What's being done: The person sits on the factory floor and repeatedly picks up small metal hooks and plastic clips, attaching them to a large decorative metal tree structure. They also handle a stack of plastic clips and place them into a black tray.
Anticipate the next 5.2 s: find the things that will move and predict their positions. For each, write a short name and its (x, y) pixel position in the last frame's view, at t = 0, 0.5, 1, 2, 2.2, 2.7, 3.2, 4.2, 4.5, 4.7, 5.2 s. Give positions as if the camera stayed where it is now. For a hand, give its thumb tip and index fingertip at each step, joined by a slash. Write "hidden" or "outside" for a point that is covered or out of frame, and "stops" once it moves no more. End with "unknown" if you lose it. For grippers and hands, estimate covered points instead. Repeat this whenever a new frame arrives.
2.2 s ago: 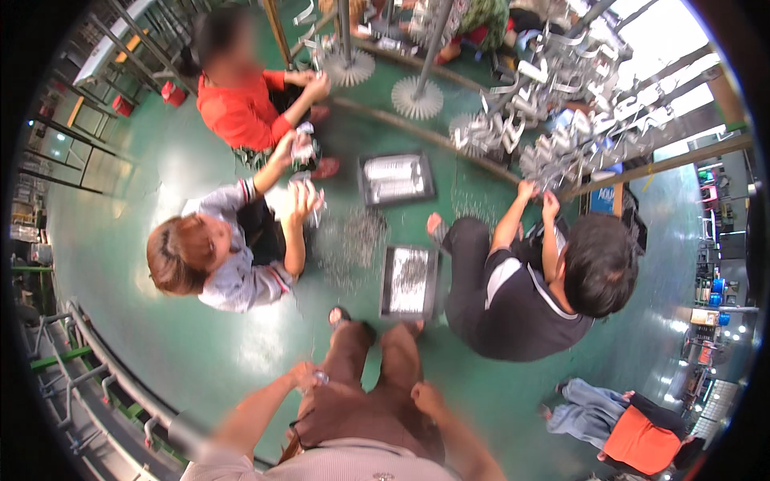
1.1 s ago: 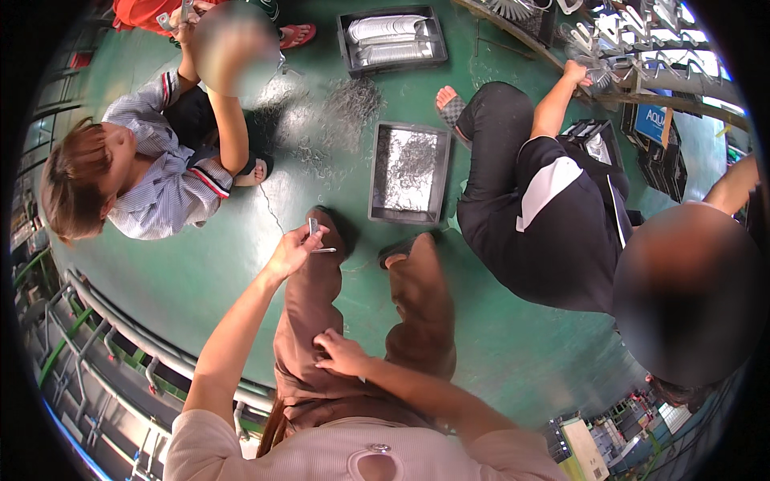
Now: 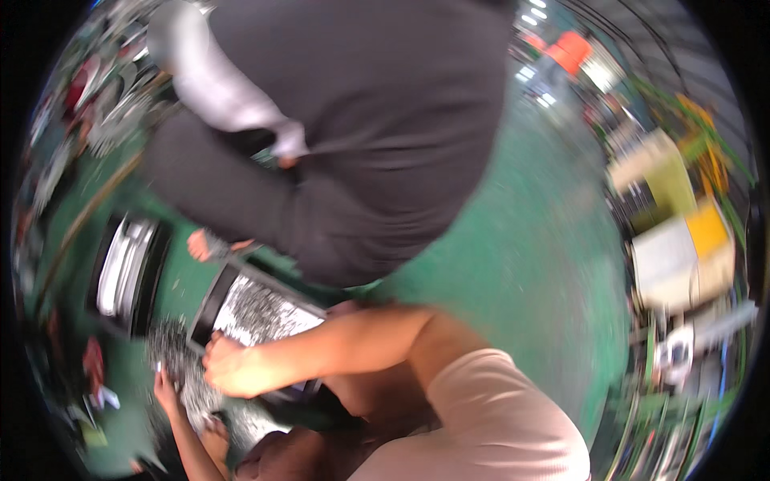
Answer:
single curved metal bracket: (221, 422) (220, 408) (220, 397) (285, 443) (286, 443) (285, 458) (302, 450) (311, 466) (320, 467) (328, 444) (321, 449)
left hand: (162, 365)/(168, 365) (152, 371)/(154, 365) (214, 393)/(218, 393) (289, 449)/(291, 442) (290, 451)/(293, 444) (291, 463)/(290, 457) (307, 455)/(307, 450) (316, 470)/(316, 464) (325, 470)/(327, 465) (331, 447)/(332, 442) (323, 452)/(325, 445)
right hand: (237, 385)/(235, 377) (225, 411)/(227, 408) (308, 426)/(289, 418) (183, 352)/(158, 333) (184, 360)/(163, 344) (188, 306)/(191, 295) (195, 345)/(205, 343) (187, 288)/(187, 279) (194, 307)/(192, 300) (197, 314)/(182, 303) (196, 357)/(193, 344)

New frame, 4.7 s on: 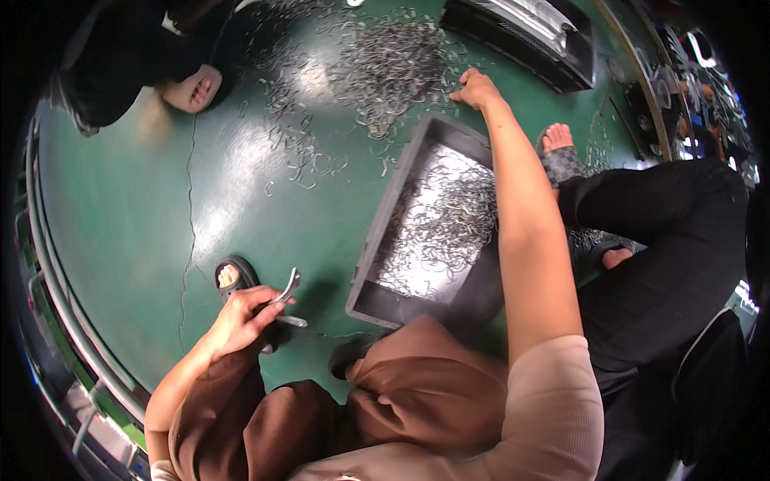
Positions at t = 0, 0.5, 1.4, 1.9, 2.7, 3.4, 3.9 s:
single curved metal bracket: (286, 298) (276, 282) (265, 220) (257, 215) (239, 217) (259, 218) (271, 213)
tangled clump of metal hooks: (457, 216) (457, 216) (457, 216) (457, 216) (457, 216) (491, 220) (563, 278)
large pile of metal hooks: (391, 67) (384, 66) (324, 60) stops
left hand: (282, 306)/(289, 303) (271, 287)/(282, 288) (258, 224)/(271, 226) (250, 220)/(263, 221) (236, 221)/(247, 222) (255, 220)/(267, 223) (265, 216)/(279, 219)
right hand: (453, 96)/(465, 78) (399, 91)/(415, 88) (393, 111)/(417, 88) (309, 174)/(323, 147) (409, 134)/(415, 113) (501, 223)/(529, 202) (604, 336)/(651, 243)

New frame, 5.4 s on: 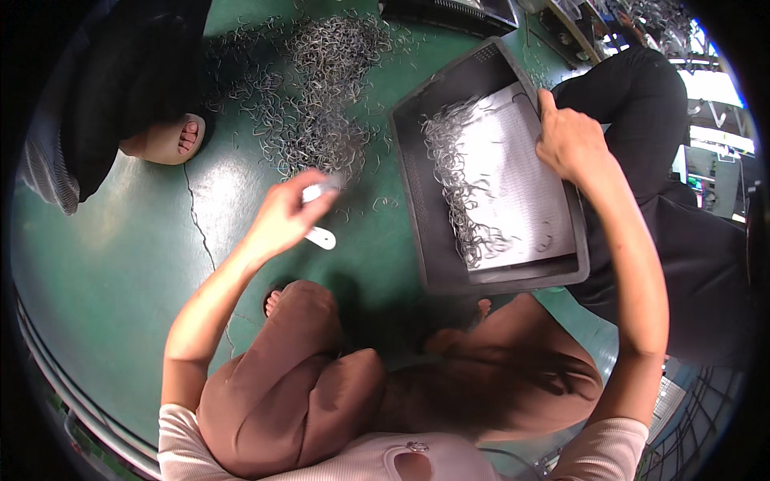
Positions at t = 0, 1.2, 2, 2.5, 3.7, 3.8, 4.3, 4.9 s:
black plastic tray with paper liner: (491, 171) (482, 148) (374, 139) (291, 226) (179, 278) stops
single curved metal bracket: (316, 210) (479, 202) (400, 214) (267, 200) (245, 270) (263, 257) (299, 228) (308, 200)
large pile of metal hooks: (327, 84) (327, 84) (327, 84) (327, 84) (346, 111) (358, 95) (354, 106) (354, 106)
left hand: (329, 195)/(331, 187) (477, 201)/(494, 152) (402, 206)/(421, 169) (263, 196)/(282, 139) (259, 255)/(265, 237) (278, 249)/(284, 233) (308, 220)/(301, 206) (309, 189)/(318, 192)
right hand: (552, 135)/(549, 103) (494, 57)/(498, 34) (497, 131)/(499, 84) (352, 244)/(378, 210) (355, 144)/(349, 119) (358, 139)/(352, 116) (430, 100)/(424, 93) (433, 123)/(436, 116)

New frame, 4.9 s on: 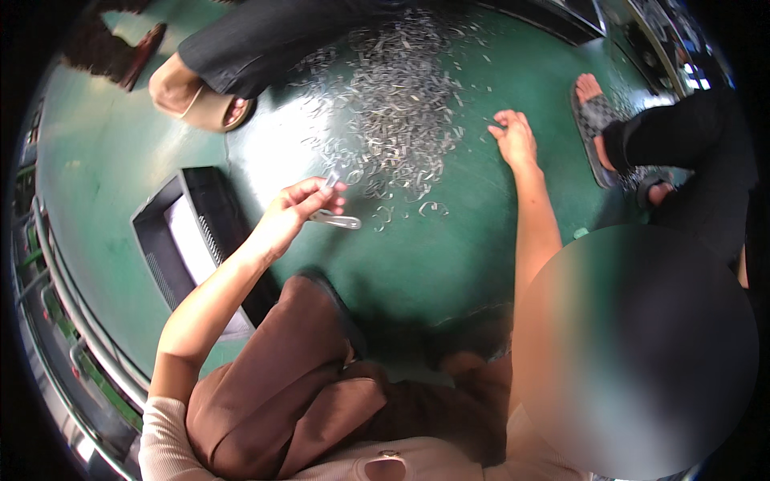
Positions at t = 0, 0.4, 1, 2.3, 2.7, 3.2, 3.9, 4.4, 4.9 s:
single curved metal bracket: (330, 201) (330, 207) (228, 185) (326, 201) (336, 185) (290, 182) (252, 253) (266, 251) (263, 253)
large pile of metal hooks: (399, 106) (399, 106) (399, 106) (399, 106) (399, 106) (399, 106) (399, 106) (371, 113) (363, 122)
small metal wire hook: hidden hidden hidden (340, 182) (339, 179) (290, 217) (240, 262) (252, 260) (249, 266)
left hand: (331, 189)/(343, 192) (328, 199)/(344, 197) (221, 170)/(236, 175) (322, 220)/(329, 205) (350, 196)/(350, 180) (297, 193)/(307, 194) (249, 265)/(257, 271) (266, 266)/(273, 266) (258, 271)/(266, 277)
right hand: (494, 127)/(498, 120) (485, 128)/(486, 125) (377, 197)/(373, 189) (348, 167)/(360, 157) (341, 189)/(357, 181) (490, 56)/(498, 52) (450, 37)/(448, 37) (384, 96)/(392, 67) (404, 39)/(404, 33)

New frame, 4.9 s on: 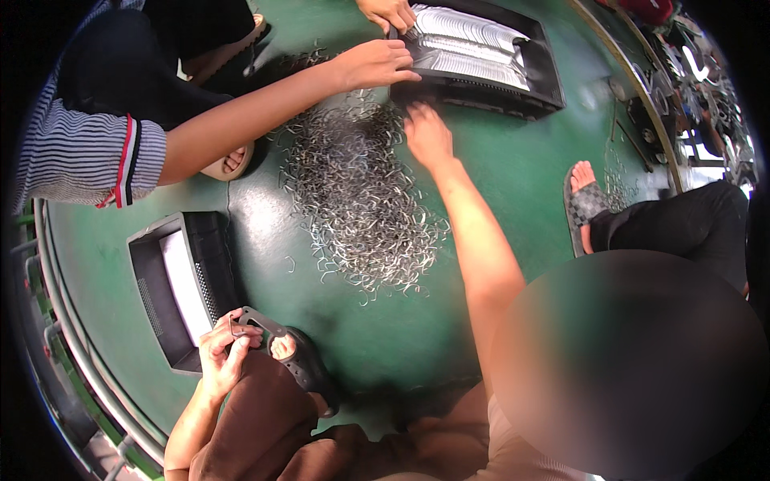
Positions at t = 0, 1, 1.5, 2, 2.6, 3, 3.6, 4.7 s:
black tray of stacked metal brackets: (475, 58) (488, 122) (491, 143) stops
single curved metal bracket: (253, 319) (258, 325) (300, 297) (433, 261) (506, 321) (518, 337) (540, 337) (383, 346)
stack of curved metal brackets: hidden hidden hidden hidden hidden hidden (570, 127) (319, 290)
small metal wire hook: (239, 328) hidden hidden (438, 281) (518, 322) (508, 351) (539, 345) (398, 345)
left hand: (247, 335)/(254, 340) (253, 340)/(262, 340) (297, 304)/(307, 301) (434, 291)/(435, 281) (493, 167)/(520, 167) (520, 148)/(545, 146) (555, 142)/(554, 117) (328, 310)/(329, 296)
right hand: (405, 118)/(406, 111) (480, 170)/(502, 173) (446, 208)/(463, 193) (436, 300)/(443, 290) (503, 356)/(513, 349) (499, 365)/(508, 361) (528, 356)/(538, 353) (401, 357)/(397, 351)

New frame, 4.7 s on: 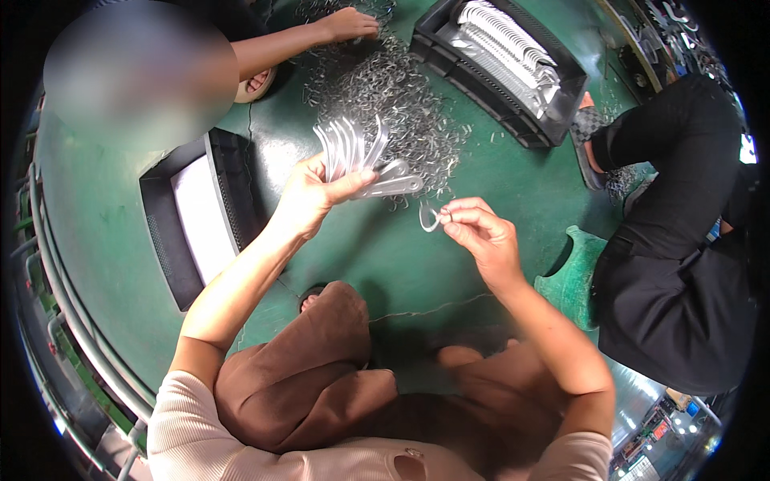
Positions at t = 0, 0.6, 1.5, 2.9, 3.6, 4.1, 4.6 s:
single curved metal bracket: (427, 216) (385, 195) (327, 167) (332, 178) (333, 178) (341, 186) (331, 189)
stack of curved metal brackets: (359, 156) (341, 150) (234, 152) (231, 172) (229, 174) (243, 176) (240, 177)
small metal wire hook: (444, 213) (390, 193) (303, 161) (300, 182) (299, 184) (313, 190) (308, 188)
left hand: (369, 175)/(367, 166) (355, 177)/(352, 161) (222, 170)/(229, 149) (217, 197)/(216, 172) (215, 198)/(215, 173) (234, 204)/(234, 180) (231, 204)/(231, 179)
right hand: (447, 227)/(443, 221) (395, 203)/(397, 195) (453, 202)/(447, 196) (461, 174)/(451, 161) (461, 190)/(458, 182) (458, 180)/(458, 161) (473, 177)/(458, 159)

